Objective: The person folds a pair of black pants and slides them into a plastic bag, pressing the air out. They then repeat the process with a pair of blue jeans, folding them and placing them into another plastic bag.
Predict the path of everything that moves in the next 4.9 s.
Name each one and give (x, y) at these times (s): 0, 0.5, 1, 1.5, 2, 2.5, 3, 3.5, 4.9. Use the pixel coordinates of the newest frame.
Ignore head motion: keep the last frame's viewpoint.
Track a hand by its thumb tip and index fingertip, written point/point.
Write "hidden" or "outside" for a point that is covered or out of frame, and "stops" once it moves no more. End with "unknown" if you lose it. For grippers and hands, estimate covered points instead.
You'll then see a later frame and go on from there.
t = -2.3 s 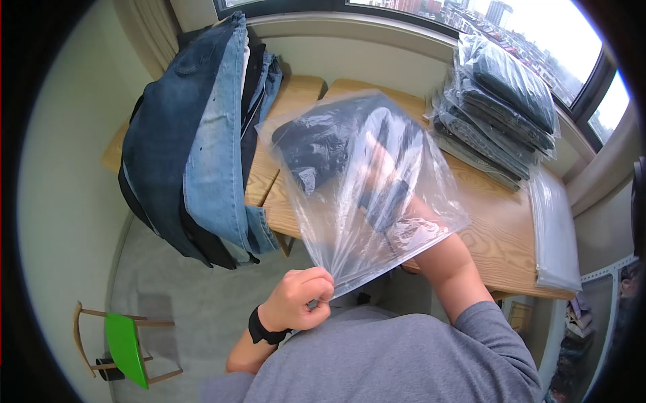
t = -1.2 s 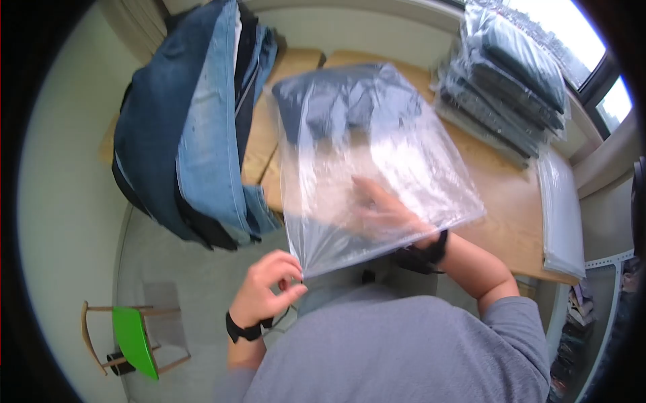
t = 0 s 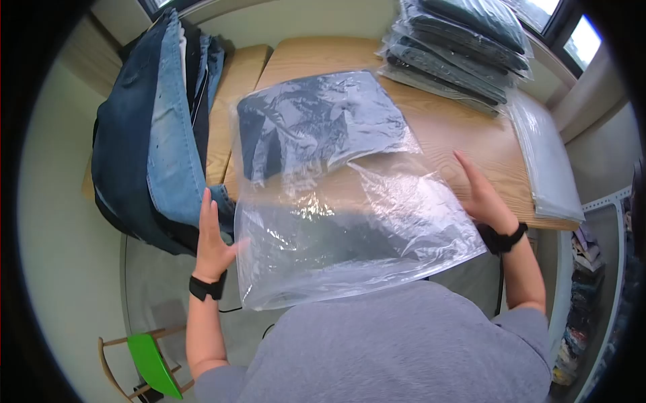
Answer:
folded black pants: (321, 121) (319, 117) (334, 127) (340, 140) (336, 144) (342, 150) (348, 155) (346, 156) (336, 137)
clear plastic zip bag: (343, 191) (339, 173) (349, 158) (360, 175) (329, 134) (341, 138) (347, 144) (345, 146) (335, 133)
left hand: (245, 235)/(215, 199) (259, 215)/(272, 194) (238, 182)/(250, 190) (255, 253)/(252, 198) (231, 161)/(246, 171) (229, 192)/(242, 197) (245, 189)/(256, 197) (240, 158)/(246, 164) (331, 178)/(343, 149)
right hand: (453, 195)/(454, 155) (421, 164)/(393, 160) (439, 161)/(428, 154) (451, 180)/(443, 165) (434, 111)/(428, 124) (444, 161)/(433, 165) (457, 155)/(449, 169) (451, 120)/(445, 128) (387, 168)/(369, 145)

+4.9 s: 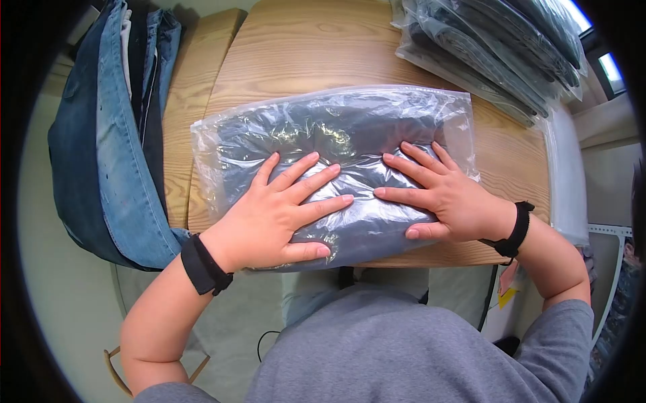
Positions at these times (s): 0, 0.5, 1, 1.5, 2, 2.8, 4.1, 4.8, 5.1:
folded black pants: (333, 176) (342, 187) (340, 164) (338, 194) (316, 188) (321, 176) (347, 184) (385, 295) (324, 157)
clear plastic zip bag: (333, 173) (338, 182) (337, 162) (334, 191) (311, 181) (321, 170) (344, 181) (388, 289) (325, 152)
left hand: (327, 253)/(344, 200) (288, 233)/(306, 175) (288, 225)/(303, 168) (274, 222)/(291, 153) (194, 114)/(201, 123) (202, 112)/(204, 118) (268, 283)/(274, 249) (183, 266)/(161, 236) (145, 192)/(135, 147)
right hand: (406, 237)/(382, 193) (429, 207)/(396, 164) (421, 193)/(391, 157) (425, 196)/(400, 156) (191, 135)/(199, 123) (239, 103)/(239, 93) (448, 247)/(445, 207) (504, 309)/(554, 192) (459, 194)/(474, 116)

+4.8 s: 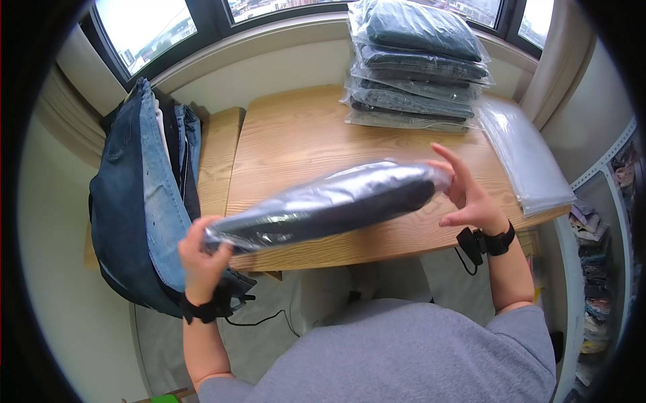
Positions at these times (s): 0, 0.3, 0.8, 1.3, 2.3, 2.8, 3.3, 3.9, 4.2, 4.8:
folded black pants: (328, 207) (300, 168) (305, 170) (332, 201) (297, 181) (286, 116) (296, 103) (289, 104) stops
clear plastic zip bag: (328, 203) (300, 166) (304, 169) (332, 201) (297, 182) (286, 118) (296, 105) (287, 105) stops
left hand: (230, 240)/(221, 219) (213, 198)/(205, 178) (235, 204)/(237, 195) (260, 237)/(254, 220) (242, 217)/(231, 201) (240, 141)/(221, 130) (251, 120)/(230, 110) (225, 142)/(212, 142) (147, 200)/(141, 200) (116, 217)/(117, 217)
right hand: (436, 227)/(429, 145) (384, 180)/(379, 137) (383, 162)/(377, 148) (416, 216)/(414, 194) (367, 185)/(361, 183) (336, 118)/(334, 120) (339, 112)/(336, 111) (334, 126)/(329, 125) (348, 137)/(342, 136) (350, 138)/(344, 138)

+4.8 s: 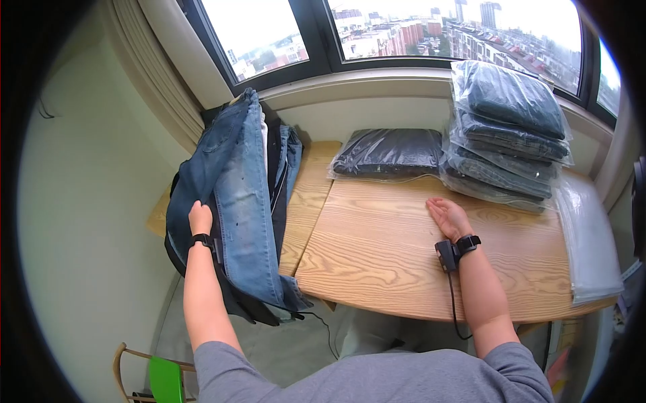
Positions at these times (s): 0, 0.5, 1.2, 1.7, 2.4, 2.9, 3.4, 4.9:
dark blue jeans: (200, 186) (236, 204) (275, 232) (255, 230) (239, 274) (201, 333) (221, 338) (220, 320)
left hand: (201, 205)/(201, 205) (264, 241)/(273, 221) (242, 209)/(241, 203) (295, 228)/(281, 203) (186, 305)/(177, 279) (117, 359)/(110, 339) (120, 364)/(120, 354) (150, 340)/(153, 333)
right hand: (438, 201)/(433, 199) (436, 202)/(432, 200) (383, 223)/(379, 223) (287, 241)/(288, 218) (313, 269)/(311, 242) (303, 295)/(299, 270) (222, 309)/(218, 291) (165, 329)/(170, 330)

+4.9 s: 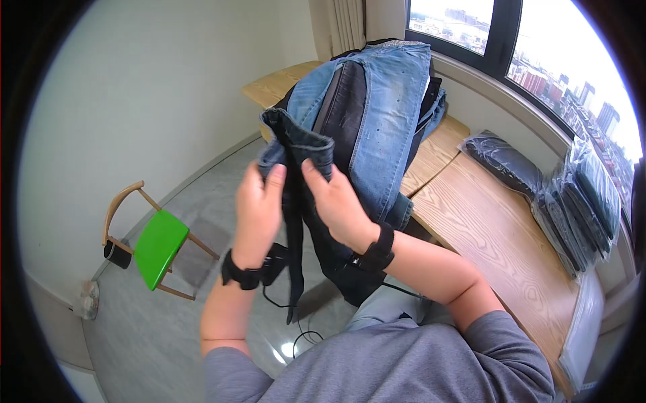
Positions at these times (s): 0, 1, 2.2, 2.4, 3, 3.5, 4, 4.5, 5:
dark blue jeans: (308, 201) (314, 209) (236, 166) (221, 195) (437, 248) (558, 219) (535, 271) (540, 285) (513, 283)
left hand: (276, 164)/(274, 160) (274, 203)/(263, 167) unknown
right hand: (308, 162)/(301, 170) (349, 168)/(330, 164) (336, 270)/(355, 237) (338, 270)/(340, 258) (537, 232)/(539, 221) unknown

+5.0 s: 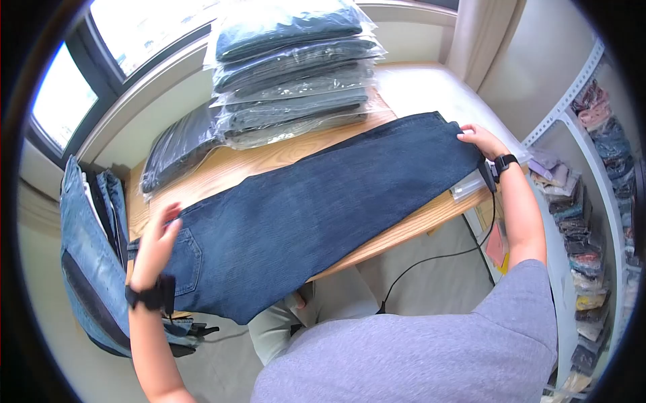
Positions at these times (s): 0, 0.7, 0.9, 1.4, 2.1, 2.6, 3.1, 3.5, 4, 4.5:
dark blue jeans: (303, 217) (317, 198) (308, 199) (307, 200) (311, 216) (303, 217) (286, 218) (282, 223) (264, 225) (267, 224)
left hand: (175, 224)/(174, 204) (188, 201)/(187, 199) (191, 202)/(188, 203) (195, 207)/(192, 209) (192, 198)/(189, 200) (171, 213)/(168, 210) (149, 220)/(148, 214) (151, 253)/(151, 255) (149, 245)/(148, 235) (145, 259)/(149, 251)
right hand: (458, 134)/(457, 134) (461, 114)/(455, 111) (451, 117)/(447, 116) (445, 128)/(451, 135) (496, 144)/(496, 153) (497, 149)/(496, 154) (498, 144)/(504, 141) (343, 174)/(341, 160) (308, 168)/(306, 152) (310, 162)/(316, 155)

